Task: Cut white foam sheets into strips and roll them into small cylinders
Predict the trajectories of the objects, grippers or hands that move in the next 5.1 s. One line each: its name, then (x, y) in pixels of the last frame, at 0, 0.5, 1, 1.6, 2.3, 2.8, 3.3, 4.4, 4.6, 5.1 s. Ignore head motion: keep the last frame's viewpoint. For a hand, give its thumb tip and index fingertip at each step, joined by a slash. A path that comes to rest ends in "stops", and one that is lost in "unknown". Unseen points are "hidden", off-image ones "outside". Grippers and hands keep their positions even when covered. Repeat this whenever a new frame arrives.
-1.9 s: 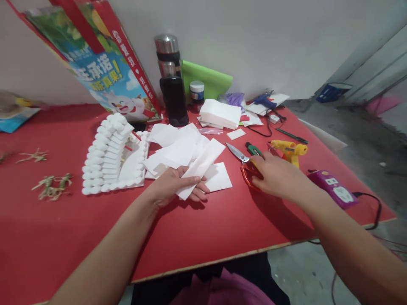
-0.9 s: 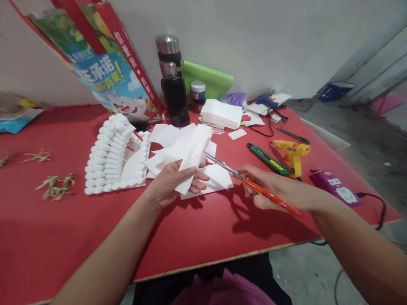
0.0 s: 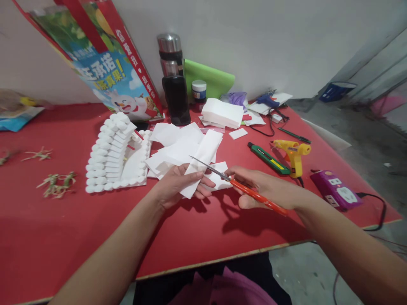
scissors with red and yellow handles: (238, 185) (237, 183) (240, 177) (247, 167) (254, 178) stops
thin white sheet: (201, 163) (200, 162) (191, 174) (209, 160) hidden hidden hidden hidden hidden hidden
thin white sheet: (218, 178) (218, 178) (218, 178) (218, 178) (209, 157) (218, 152) (204, 152) (216, 146) (209, 156) (208, 162)
left hand: (207, 174)/(206, 175) (207, 173)/(206, 176) (196, 159)/(205, 164) (177, 149)/(193, 143) (161, 138)/(184, 139) (202, 165)/(194, 141) (178, 148)/(188, 143) (164, 142)/(193, 139) (161, 141)/(193, 145) (191, 157)/(191, 157)
right hand: (232, 204)/(227, 189) (227, 197)/(224, 189) (226, 182)/(231, 183) (247, 168)/(255, 168) (215, 161)/(213, 162) (215, 152)/(219, 154) (221, 153)/(226, 158) (228, 139)/(223, 144) (220, 146)/(225, 164) (217, 163)/(216, 159)

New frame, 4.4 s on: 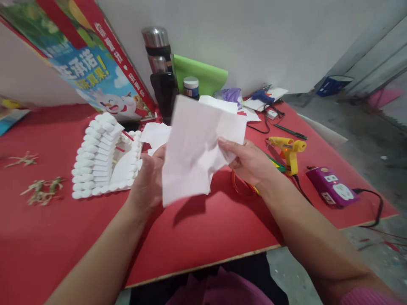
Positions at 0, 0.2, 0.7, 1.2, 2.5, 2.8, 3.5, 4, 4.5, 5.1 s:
thin white sheet: (200, 148) (193, 159) (195, 165) (195, 163) (197, 164) (194, 162) (200, 160) (203, 160) (201, 160) (199, 159)
left hand: (145, 145)/(182, 140) (144, 144)/(183, 146) (181, 158)/(183, 158) (179, 163)/(180, 156) (186, 170)/(180, 147) (183, 161)/(179, 155) (183, 165)/(190, 165) (182, 161)/(192, 171) (179, 157)/(191, 164) (188, 166)/(194, 176)
right hand: (217, 139)/(213, 144) (210, 147)/(216, 165) (208, 164)/(208, 159) (216, 151)/(213, 147) (216, 158)/(215, 145) (211, 156)/(210, 150) (222, 155)/(218, 149) (222, 155)/(219, 150) (220, 162)/(215, 150) (217, 161)/(214, 153)

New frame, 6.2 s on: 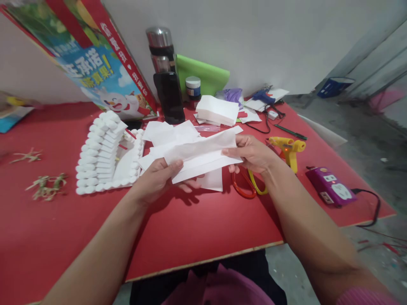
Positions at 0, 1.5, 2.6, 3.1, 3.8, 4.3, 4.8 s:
scissors with red and yellow handles: (245, 178) (245, 178) (245, 178) (249, 167) (238, 188) (229, 187) (230, 187)
thin white sheet: (203, 157) (200, 182) (198, 167) (193, 163) (195, 162) stops
left hand: (187, 163)/(194, 175) (209, 183)/(207, 193) (200, 173)/(203, 183) (195, 169)/(197, 176) (196, 169)/(199, 172) (198, 171)/(201, 178) (198, 172)/(201, 177)
right hand: (222, 154)/(219, 148) (206, 161)/(207, 155) (224, 159)/(235, 158) (251, 177)/(249, 162) (234, 206)/(230, 186) (224, 202)/(220, 187) (223, 201)/(220, 186)

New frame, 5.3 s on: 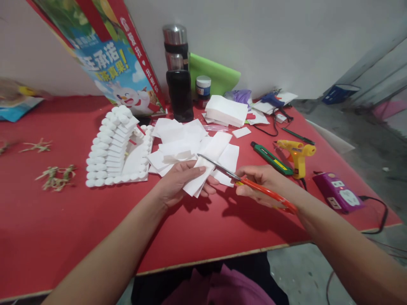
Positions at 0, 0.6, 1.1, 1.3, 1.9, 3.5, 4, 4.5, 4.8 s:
scissors with red and yellow handles: (244, 182) (259, 169) (266, 181) stops
thin white sheet: (207, 164) (188, 152) hidden hidden hidden hidden hidden hidden hidden
thin white sheet: (228, 163) (228, 163) (224, 159) (222, 160) (211, 171) (206, 163) (218, 169) (211, 160) (215, 158)
left hand: (209, 169)/(212, 176) (177, 147)/(195, 137) (186, 153)/(203, 142) (193, 158)/(205, 145) (211, 177)/(218, 154) unknown
right hand: (231, 196)/(237, 190) (260, 171)/(267, 172) (233, 180)/(230, 181) (235, 175)/(233, 178) (215, 154)/(214, 156) (228, 151)/(229, 151) (224, 151)/(225, 153) (221, 147)/(221, 157) (227, 152)/(225, 148)

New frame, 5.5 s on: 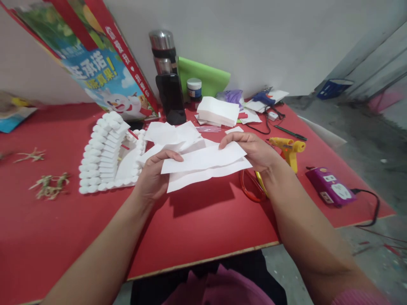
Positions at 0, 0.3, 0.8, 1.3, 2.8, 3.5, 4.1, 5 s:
thin white sheet: (206, 165) (207, 166) (201, 161) (198, 158) (200, 195) (199, 182) (207, 167) (206, 168)
left hand: (180, 161)/(178, 160) (177, 165)/(179, 163) (189, 166)/(184, 149) (185, 155)/(183, 154) (210, 190)/(211, 205) (209, 188)/(211, 186) (191, 199)/(212, 178) (206, 185)/(210, 184)
right hand: (226, 150)/(222, 146) (230, 147)/(225, 147) (217, 156)/(215, 143) (214, 156)/(208, 156) (223, 180)/(216, 184) (201, 158)/(203, 150) (211, 149)/(219, 149) (217, 142)/(227, 145)

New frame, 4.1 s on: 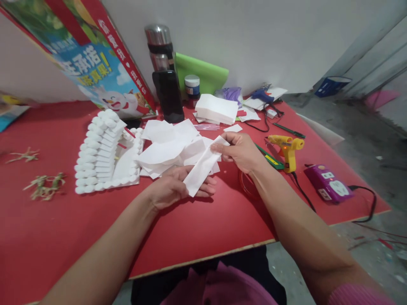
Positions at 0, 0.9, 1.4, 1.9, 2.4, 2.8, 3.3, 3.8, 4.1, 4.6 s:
scissors with red and yellow handles: (248, 176) (248, 176) (248, 165) (262, 169) (240, 181) (235, 180) (234, 179) (242, 166) (247, 162) (243, 173)
thin white sheet: (205, 165) (205, 166) (199, 157) (191, 152) (198, 156) (200, 157) (200, 158) (189, 173) (180, 169) (193, 174)
left hand: (189, 198)/(211, 176) (205, 183)/(209, 182) (198, 174)/(205, 172) (193, 160)/(201, 165) (198, 165)/(207, 172) (201, 168)/(198, 178) (199, 167)/(199, 180) (193, 162)/(207, 169) (174, 148)/(201, 156) (179, 147)/(206, 153)
right hand: (210, 147)/(217, 147) (216, 139)/(225, 142) (254, 180)/(252, 165) (259, 179)/(250, 172) (231, 200)/(225, 180) (227, 196)/(223, 182) (225, 195)/(225, 182) (226, 170)/(233, 169) (248, 160)/(253, 160) (202, 164)/(186, 140)

